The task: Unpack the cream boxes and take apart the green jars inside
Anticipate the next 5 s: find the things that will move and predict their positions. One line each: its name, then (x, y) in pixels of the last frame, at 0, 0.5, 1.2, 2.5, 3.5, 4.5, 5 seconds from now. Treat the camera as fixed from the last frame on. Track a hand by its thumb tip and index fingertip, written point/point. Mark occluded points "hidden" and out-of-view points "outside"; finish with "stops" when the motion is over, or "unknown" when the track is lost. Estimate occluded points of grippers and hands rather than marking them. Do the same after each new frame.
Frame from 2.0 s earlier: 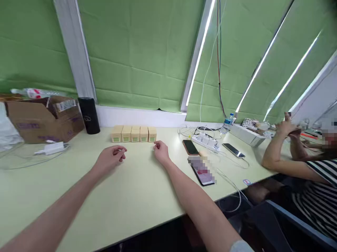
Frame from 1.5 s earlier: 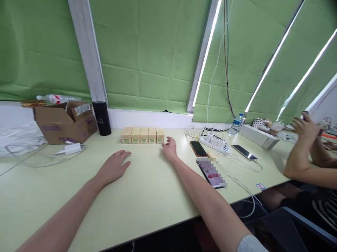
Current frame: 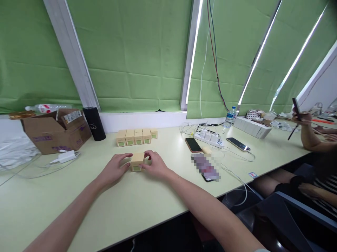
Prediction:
small cream box with green label: (137, 162) (139, 162) (142, 161) (141, 159) (142, 155) (144, 157) (142, 156)
left hand: (130, 162)/(132, 155) (133, 165)/(139, 160) (131, 168)/(136, 158) (145, 166)/(140, 153) (140, 163)/(142, 150) (141, 164)/(144, 152) (138, 164)/(138, 150)
right hand: (140, 166)/(143, 156) (143, 169)/(144, 159) (151, 165)/(149, 159) (143, 163)/(146, 150) (146, 158)/(148, 148) (146, 159)/(147, 146) (158, 147)/(157, 143)

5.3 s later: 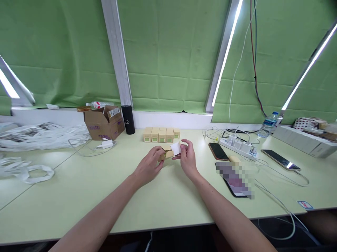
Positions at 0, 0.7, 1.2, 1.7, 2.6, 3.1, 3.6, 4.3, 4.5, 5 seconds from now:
small cream box with green label: (167, 153) (166, 151) (166, 150) (166, 153) (161, 144) (153, 144) (154, 144) (167, 146) stops
green jar body: hidden (164, 152) (164, 151) (167, 154) (177, 149) (174, 155) (173, 158) stops
clear plastic jar cover: hidden hidden hidden hidden (175, 149) (174, 159) hidden hidden hidden hidden
left hand: (161, 161)/(166, 153) (160, 160)/(164, 144) (159, 158)/(162, 143) (160, 159)/(167, 146) (156, 154)/(156, 138) (151, 146)/(151, 141) (149, 147)/(157, 142) (156, 150)/(159, 143) (161, 155)/(162, 143) (163, 155)/(162, 146)
right hand: (182, 144)/(182, 142) (180, 157)/(169, 152) (178, 152)/(173, 148) (170, 154)/(169, 154) (184, 143)/(184, 146) (178, 150)/(176, 152) (176, 150)/(172, 150) (171, 150)/(170, 148) (173, 148)/(172, 147) (169, 151)/(172, 147)

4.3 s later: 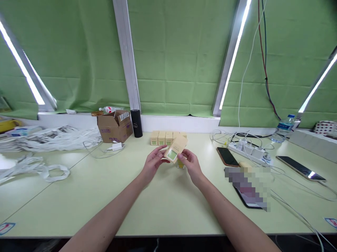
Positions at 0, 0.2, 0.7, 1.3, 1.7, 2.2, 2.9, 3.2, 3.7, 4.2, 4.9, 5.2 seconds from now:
small cream box with green label: (174, 150) (176, 149) (173, 150) (175, 150) (175, 150) (176, 152) (176, 153) (171, 147) (167, 151) (148, 151) stops
left hand: (163, 154)/(167, 146) (169, 159)/(169, 147) (170, 159)/(169, 149) (170, 166)/(170, 150) (170, 160)/(171, 150) (175, 165)/(171, 151) (170, 157)/(168, 159) (165, 153)/(162, 155) (159, 154)/(159, 154) (144, 152)/(142, 156) (142, 153)/(139, 157) (146, 152)/(142, 148)
right hand: (178, 154)/(177, 152) (180, 152)/(179, 151) (176, 155)/(179, 151) (179, 152)/(178, 151) (178, 152)/(179, 151) (177, 152)/(180, 152) (178, 154)/(178, 155) (178, 155)/(180, 152) (186, 153)/(187, 150) (186, 152)/(186, 151) (188, 154)/(187, 151) (188, 154)/(188, 151)

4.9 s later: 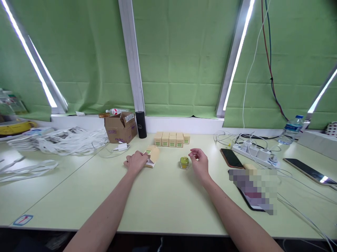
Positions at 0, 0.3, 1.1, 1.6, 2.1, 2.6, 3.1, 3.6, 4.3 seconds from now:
green jar body: (184, 162) (184, 162) (183, 159) (177, 157) (180, 151) (178, 153) (177, 152) (180, 153) (175, 158)
clear plastic jar cover: (184, 166) (184, 166) (182, 164) (176, 162) (179, 156) (182, 155) (178, 156) (181, 157) (178, 162)
left hand: (147, 154)/(143, 157) (150, 153)/(147, 148) (162, 155)/(163, 150) (173, 160)/(174, 154) (176, 155)/(176, 146) (174, 160)/(176, 151) (175, 158)/(171, 153) (170, 151)/(172, 153) (174, 155)/(173, 158)
right hand: (191, 154)/(191, 152) (192, 154)/(191, 152) (181, 167)/(182, 158) (177, 162)/(175, 154) (183, 156)/(180, 152) (180, 162)/(183, 152) (177, 161)/(179, 152) (185, 153)/(177, 160) (176, 164)/(176, 156)

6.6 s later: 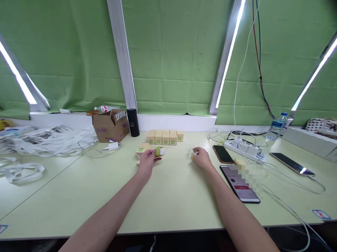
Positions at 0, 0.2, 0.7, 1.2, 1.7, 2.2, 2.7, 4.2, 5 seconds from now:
green jar body: (158, 151) (158, 151) (161, 153) (164, 161) (168, 159) (169, 159) (170, 151) (170, 154) (167, 157)
white inner jar cup: (162, 151) (162, 151) (165, 153) (168, 160) (169, 157) (170, 155) (171, 153) (173, 156) (172, 158)
left hand: (158, 148)/(157, 153) (158, 148)/(157, 153) (160, 153)/(159, 155) (165, 161)/(164, 163) (169, 161)/(168, 160) (167, 153)/(169, 153) (168, 155)/(167, 149) (170, 157)/(170, 152) (168, 156)/(171, 155)
right hand: (196, 159)/(193, 151) (196, 159)/(193, 151) (185, 157)/(180, 145) (170, 165)/(167, 153) (168, 163)/(169, 155) (169, 161)/(170, 153) (172, 159)/(174, 148) (173, 160)/(170, 150) (172, 160)/(168, 154)

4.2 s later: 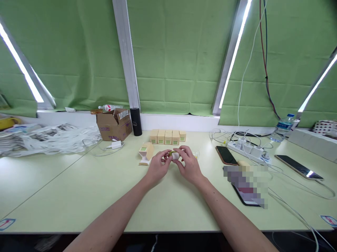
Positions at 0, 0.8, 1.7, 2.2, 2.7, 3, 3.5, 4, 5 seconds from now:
white inner jar cup: (175, 156) (174, 158) (183, 149) (184, 148) (187, 146) (186, 153) (185, 154) (185, 154) hidden
left hand: (172, 157)/(173, 152) (171, 156)/(173, 155) (173, 155)/(170, 151) (170, 153)/(168, 148) (170, 152)/(167, 148) (170, 153)/(166, 148) (170, 153)/(167, 148) (171, 157)/(167, 148) (169, 150)/(172, 154)
right hand: (175, 159)/(173, 150) (175, 159)/(171, 154) (186, 147)/(183, 147) (184, 150)/(185, 145) (187, 151)/(189, 142) (191, 156)/(185, 147) (190, 158)/(183, 148) (189, 158)/(185, 146) (175, 161)/(173, 149)

